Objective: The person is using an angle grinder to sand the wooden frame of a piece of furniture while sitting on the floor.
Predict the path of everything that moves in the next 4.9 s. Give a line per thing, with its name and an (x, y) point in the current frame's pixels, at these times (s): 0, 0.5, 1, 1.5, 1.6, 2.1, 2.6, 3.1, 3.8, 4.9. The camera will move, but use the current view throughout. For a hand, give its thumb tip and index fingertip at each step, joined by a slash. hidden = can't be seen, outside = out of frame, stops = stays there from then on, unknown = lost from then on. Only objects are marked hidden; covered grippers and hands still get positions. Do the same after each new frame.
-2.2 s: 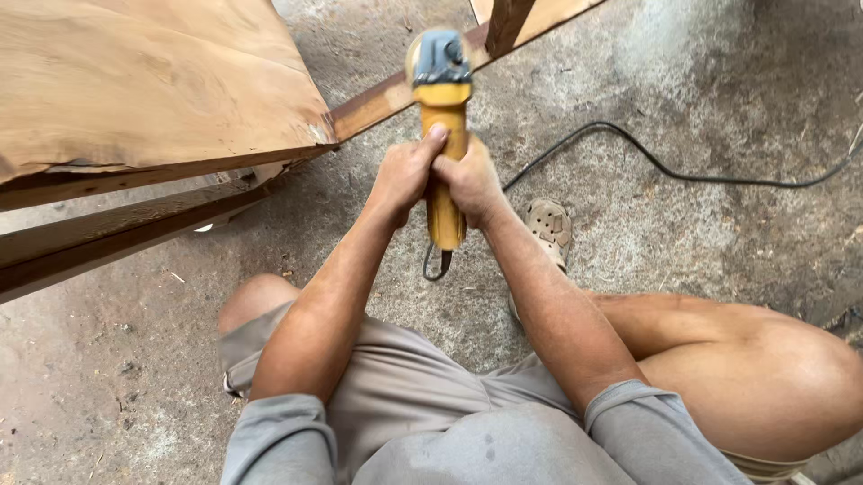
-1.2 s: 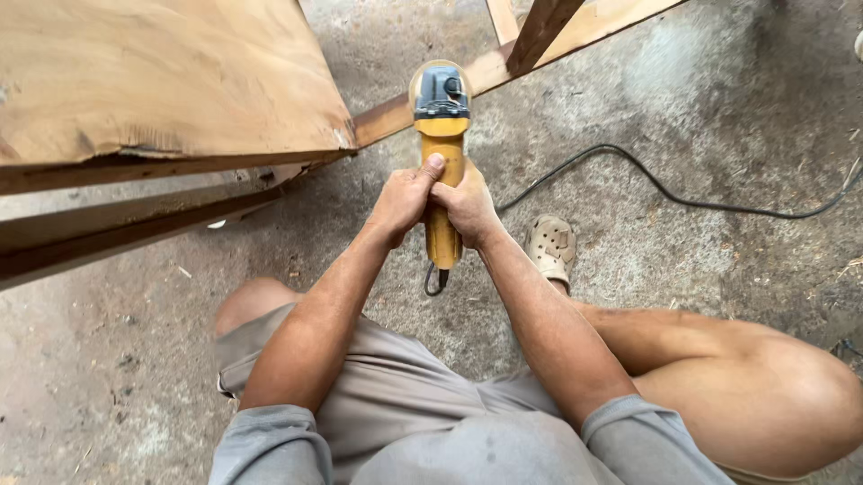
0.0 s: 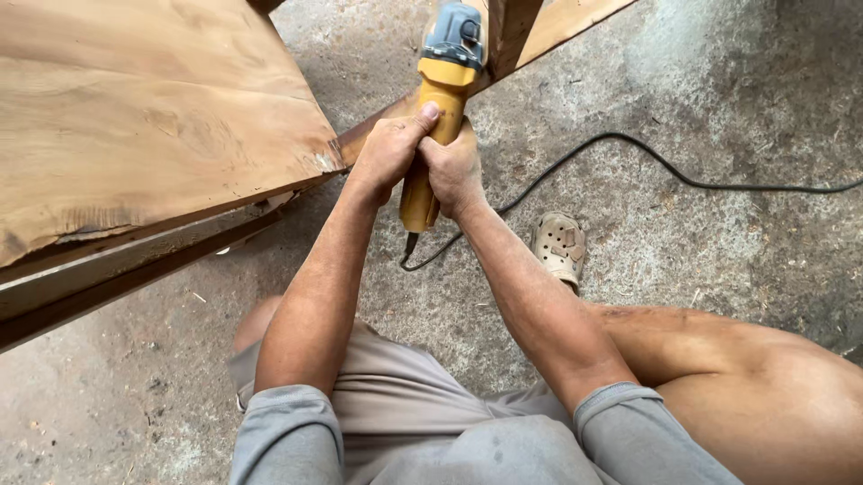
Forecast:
yellow corded angle grinder: (440, 110) (428, 94) (421, 113) (434, 83) (431, 93) (411, 150) (407, 188) (401, 187) (402, 187) (430, 187)
left hand: (430, 107)/(442, 135) (421, 85)/(421, 117) (412, 107)/(411, 120) (423, 84)/(422, 96) (422, 94)/(419, 101) (406, 148)/(412, 163) (399, 181)/(422, 198) (396, 185)/(425, 201) (395, 186)/(425, 197) (419, 187)/(449, 202)
right hand: (416, 134)/(426, 116) (404, 103)/(413, 89) (393, 123)/(401, 107) (406, 99)/(420, 85) (404, 104)/(417, 91) (389, 174)/(401, 147) (395, 215)/(397, 188) (386, 216)/(390, 200) (389, 218)/(391, 199) (419, 217)/(425, 194)

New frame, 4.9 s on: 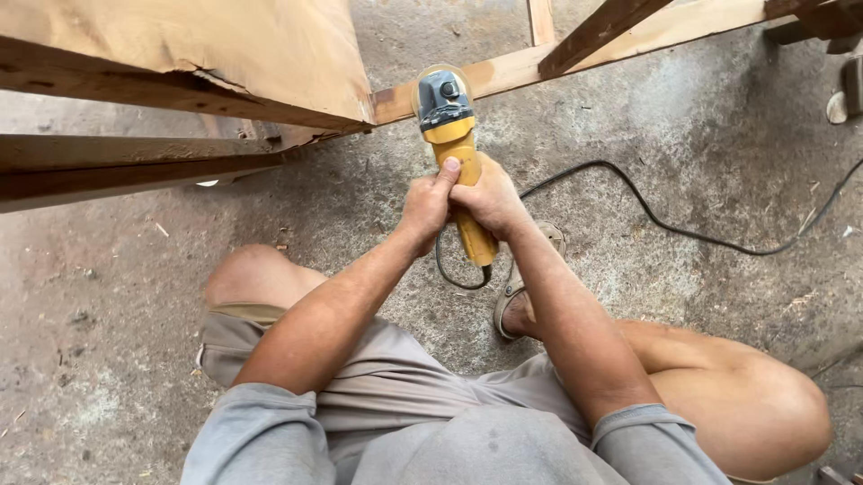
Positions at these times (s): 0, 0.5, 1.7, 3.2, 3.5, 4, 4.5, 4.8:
yellow corded angle grinder: (458, 162) (491, 143) (464, 155) (425, 148) (423, 169) (440, 160) (468, 152) (428, 168)
left hand: (449, 159)/(466, 183) (490, 144)/(492, 171) (463, 153)/(466, 182) (427, 139)/(446, 162) (415, 159)/(438, 181) (436, 155)/(458, 172) (470, 149)/(482, 171) (426, 166)/(444, 190)
right hand: (446, 187)/(453, 167) (478, 166)/(478, 148) (452, 181)/(454, 170) (402, 173)/(410, 160) (402, 197)/(409, 182) (421, 186)/(427, 171) (456, 174)/(461, 162) (412, 194)/(417, 181)

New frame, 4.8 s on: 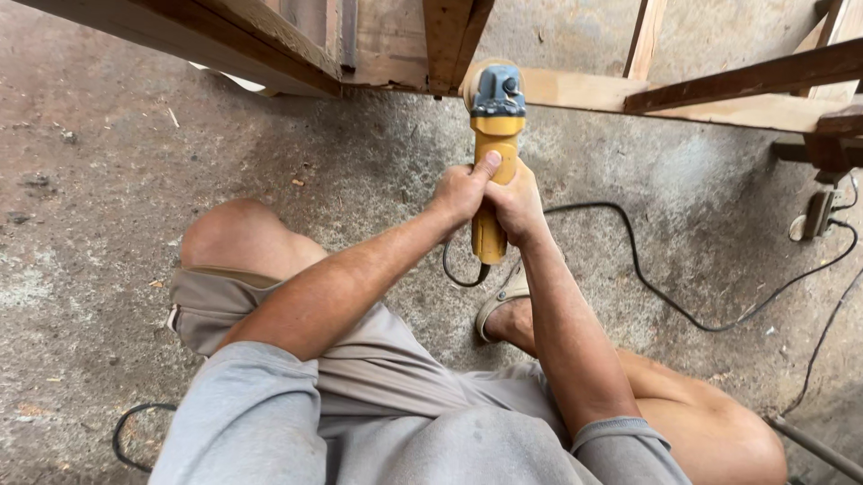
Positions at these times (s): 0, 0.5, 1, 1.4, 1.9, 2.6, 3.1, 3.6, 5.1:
yellow corded angle grinder: (495, 158) (550, 161) (496, 156) (534, 165) (538, 167) (518, 156) (524, 152) (539, 153) (582, 228)
left hand: (494, 156)/(493, 185) (550, 159)/(545, 183) (495, 158)/(486, 184) (531, 161)/(530, 187) (540, 163)/(516, 190) (518, 151)/(510, 183) (527, 148)/(511, 177) (539, 147)/(528, 179) (536, 288)/(552, 274)
right hand: (478, 177)/(481, 166) (531, 177)/(535, 167) (478, 176)/(485, 162) (515, 182)/(521, 172) (528, 183)/(526, 170) (509, 173)/(507, 161) (510, 167)/(510, 159) (523, 167)/(526, 159) (578, 213)/(563, 205)

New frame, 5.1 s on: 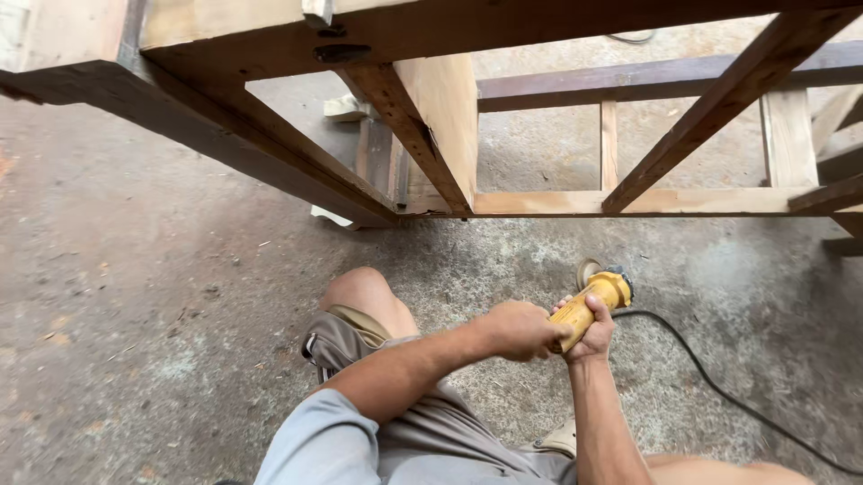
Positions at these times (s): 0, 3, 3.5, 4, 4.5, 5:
yellow corded angle grinder: (588, 307) hidden outside outside outside outside
left hand: (544, 353)/(558, 341) outside outside outside outside outside

